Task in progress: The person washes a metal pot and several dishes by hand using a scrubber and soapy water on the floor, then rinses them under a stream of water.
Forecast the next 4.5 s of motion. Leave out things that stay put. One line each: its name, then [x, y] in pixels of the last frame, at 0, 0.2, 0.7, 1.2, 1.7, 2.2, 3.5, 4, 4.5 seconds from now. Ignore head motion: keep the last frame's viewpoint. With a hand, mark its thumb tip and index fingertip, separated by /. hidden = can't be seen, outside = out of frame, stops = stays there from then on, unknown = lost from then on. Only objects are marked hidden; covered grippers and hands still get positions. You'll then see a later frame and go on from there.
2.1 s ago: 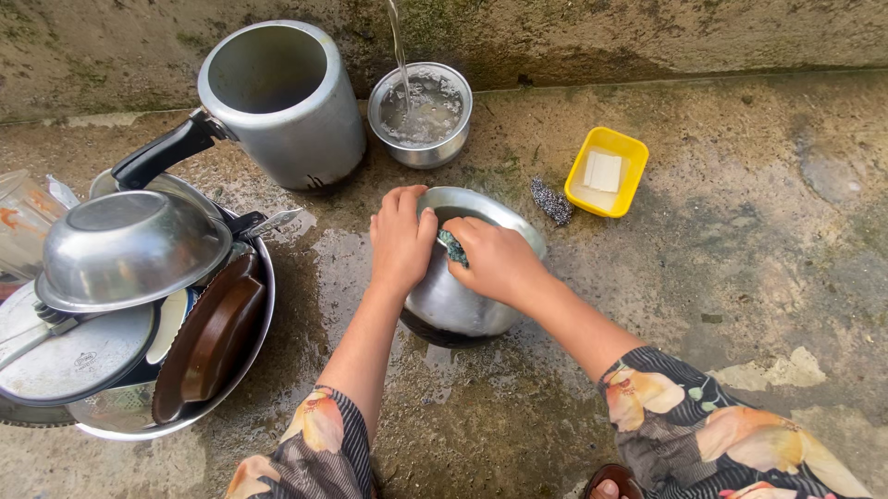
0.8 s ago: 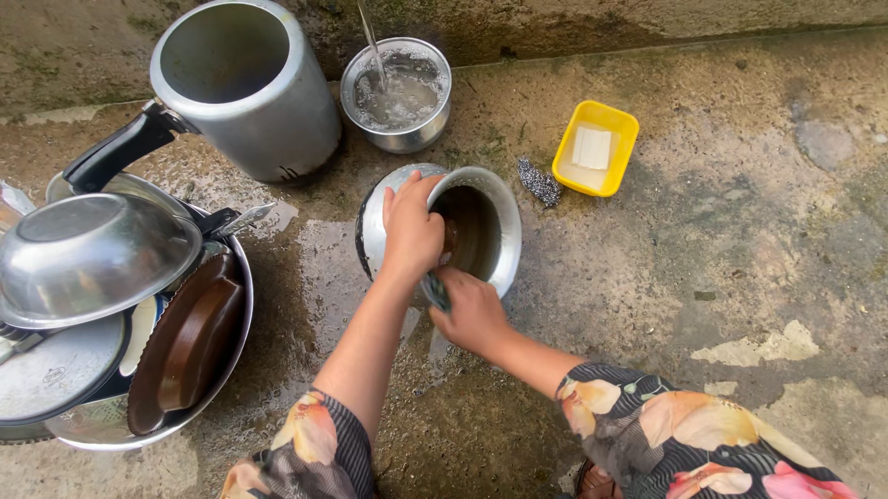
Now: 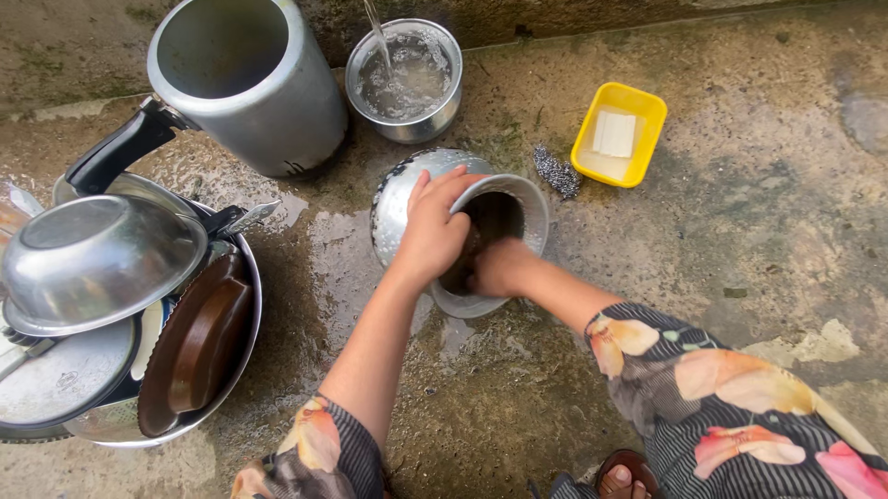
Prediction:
green scouring pad: hidden hidden hidden hidden hidden hidden hidden [494, 253] [443, 254]
left hand: [453, 220]/[485, 180] [459, 217]/[491, 176] [451, 210]/[483, 171] [450, 208]/[481, 172] [450, 207]/[478, 172] [471, 226]/[502, 190] [474, 215]/[513, 181] [471, 216]/[509, 180] [428, 192]/[442, 141]
right hand: [480, 274]/[477, 267] [472, 219]/[471, 201] [439, 218]/[435, 195] [408, 238]/[404, 217] [426, 262]/[426, 262] [473, 239]/[469, 217] [504, 270]/[486, 250] [499, 281]/[483, 259] [451, 281]/[445, 253]

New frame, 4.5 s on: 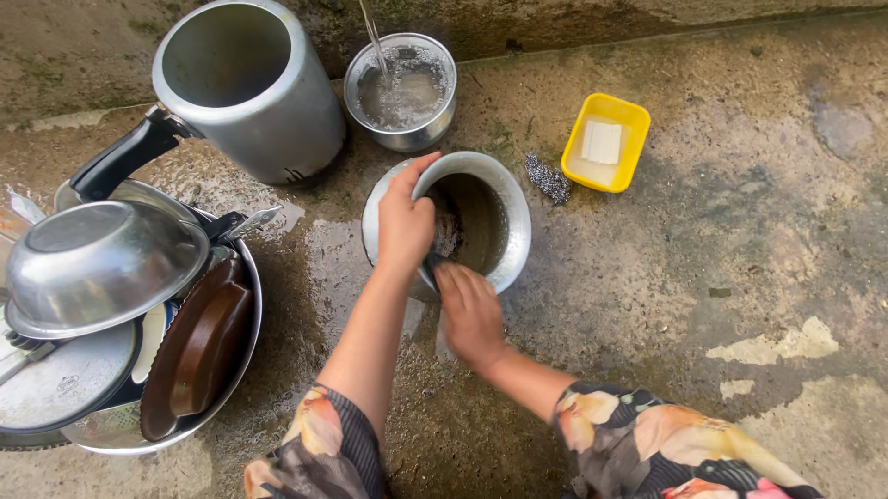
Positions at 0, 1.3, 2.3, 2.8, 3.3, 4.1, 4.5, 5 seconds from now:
left hand: [422, 203]/[435, 155] [436, 212]/[463, 166] [446, 224]/[462, 162] [453, 219]/[486, 181] [447, 217]/[481, 176] [444, 216]/[479, 176] [449, 220]/[484, 184] [467, 221]/[504, 189]
right hand: [444, 289]/[438, 262] [455, 296]/[443, 268] [464, 288]/[463, 268] [523, 264]/[499, 247] [473, 274]/[467, 269] [406, 249]/[399, 221] [408, 259]/[402, 239] [429, 267]/[421, 236]

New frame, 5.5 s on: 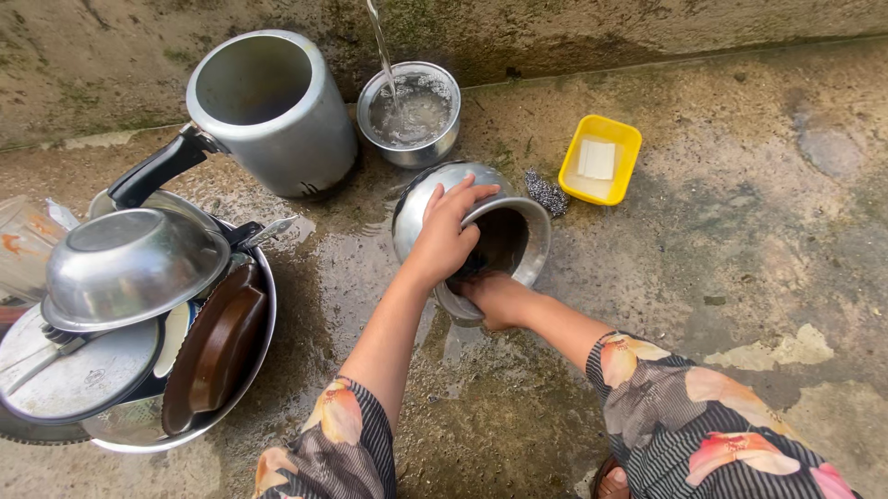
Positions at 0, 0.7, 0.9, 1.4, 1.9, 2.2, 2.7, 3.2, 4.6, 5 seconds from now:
round metal pot with flared rim: [472, 240] [476, 238] [474, 237] [482, 238] [481, 236] [469, 233] [461, 223] [460, 232] [473, 237] [470, 246]
left hand: [465, 234]/[493, 193] [462, 234]/[494, 200] [460, 236]/[493, 200] [473, 234]/[504, 200] [464, 223]/[494, 193] [445, 221]/[465, 188] [449, 226]/[453, 174] [452, 216]/[478, 181] [470, 227]/[500, 194] [461, 237]/[494, 209]
right hand: [489, 314]/[454, 287] [506, 296]/[490, 274] [432, 321]/[423, 294] [462, 258]/[456, 236] [535, 303]/[504, 265] [433, 291]/[442, 264] [456, 269]/[459, 257] [507, 280]/[489, 261] [482, 325]/[465, 286] [498, 310]/[477, 287]

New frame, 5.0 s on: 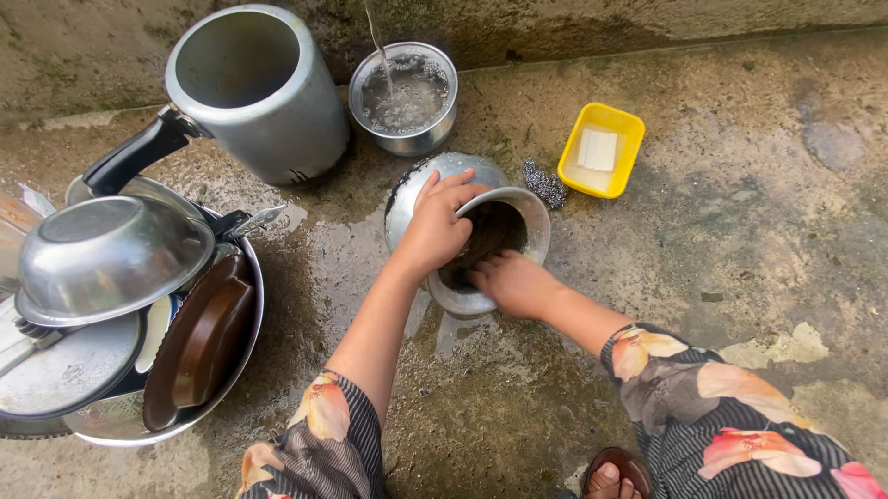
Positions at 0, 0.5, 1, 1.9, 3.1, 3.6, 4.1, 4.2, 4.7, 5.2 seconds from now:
round metal pot with flared rim: [468, 233] [451, 227] [457, 235] [462, 228] [466, 234] [466, 234] [463, 235] [463, 235] [463, 230] [464, 210]
left hand: [458, 223]/[493, 195] [447, 222]/[481, 178] [449, 217]/[487, 180] [454, 214]/[493, 177] [479, 220]/[506, 188] [476, 220]/[505, 187] [467, 220]/[499, 185] [468, 220]/[501, 187] [463, 216]/[495, 181] [452, 204]/[460, 149]
right hand: [493, 298]/[473, 274] [419, 312]/[413, 266] [449, 294]/[434, 296] [443, 214]/[430, 194] [431, 226]/[431, 200] [427, 252]/[426, 213] [434, 261]/[420, 238] [455, 234]/[451, 211] [439, 309]/[428, 270] [437, 257]/[425, 222]

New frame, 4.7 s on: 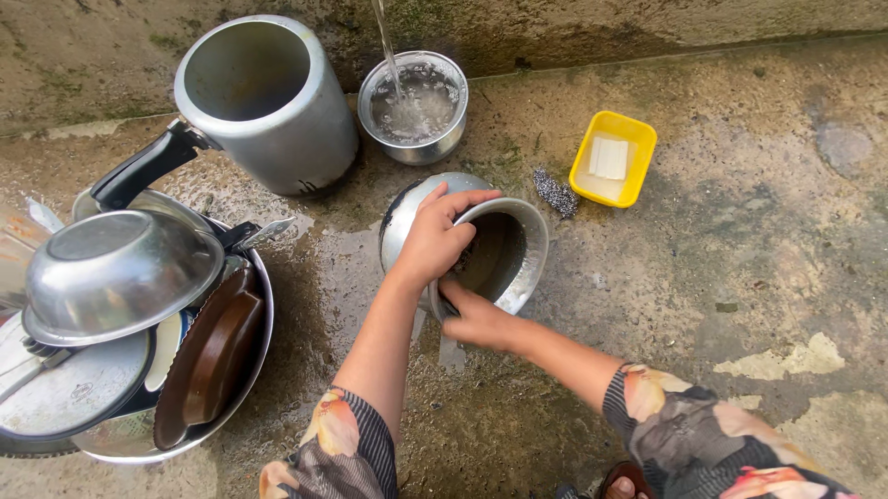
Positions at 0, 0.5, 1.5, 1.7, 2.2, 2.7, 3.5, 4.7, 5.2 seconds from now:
round metal pot with flared rim: [465, 247] [465, 226] [469, 244] [466, 236] [459, 245] [446, 225] [464, 230] [480, 238] [485, 236]
left hand: [464, 232]/[495, 197] [453, 221]/[460, 166] [476, 212]/[492, 186] [451, 214]/[459, 168] [452, 215]/[470, 175] [437, 217]/[437, 176] [452, 216]/[456, 166] [479, 222]/[497, 192] [481, 218]/[497, 189]
right hand: [442, 324]/[430, 285] [439, 273]/[426, 237] [520, 316]/[481, 293] [488, 310]/[463, 286] [498, 294]/[477, 280] [436, 277]/[437, 262] [436, 260]/[443, 228] [445, 243]/[440, 232] [439, 236]/[436, 221]

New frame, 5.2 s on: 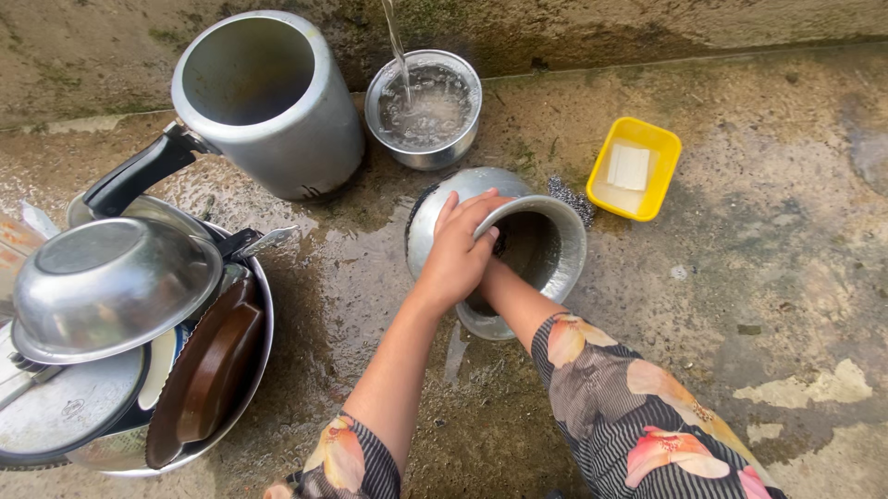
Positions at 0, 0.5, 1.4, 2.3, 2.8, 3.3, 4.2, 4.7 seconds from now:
round metal pot with flared rim: [495, 251] [487, 254] [463, 250] [456, 241] [440, 293] [465, 256] [379, 242] [343, 253]
green scouring pad: hidden hidden [517, 222] hidden hidden [519, 193] [450, 165] hidden
small steel water bowl: [423, 108] [423, 108] [423, 108] [423, 108] [423, 108] [423, 108] [423, 108] [420, 153]
left hand: [492, 232]/[509, 202] [501, 237]/[516, 212] [479, 217]/[463, 244] [430, 205]/[442, 223] [458, 232]/[484, 244] [470, 261]/[450, 282] [323, 236]/[345, 254] [346, 259]/[332, 247]
right hand: [446, 242]/[443, 226] [459, 274]/[452, 266] [539, 200]/[541, 184] [455, 285]/[456, 237] [485, 264]/[478, 240] [526, 205]/[513, 187] [455, 180]/[448, 143] [464, 206]/[460, 196]

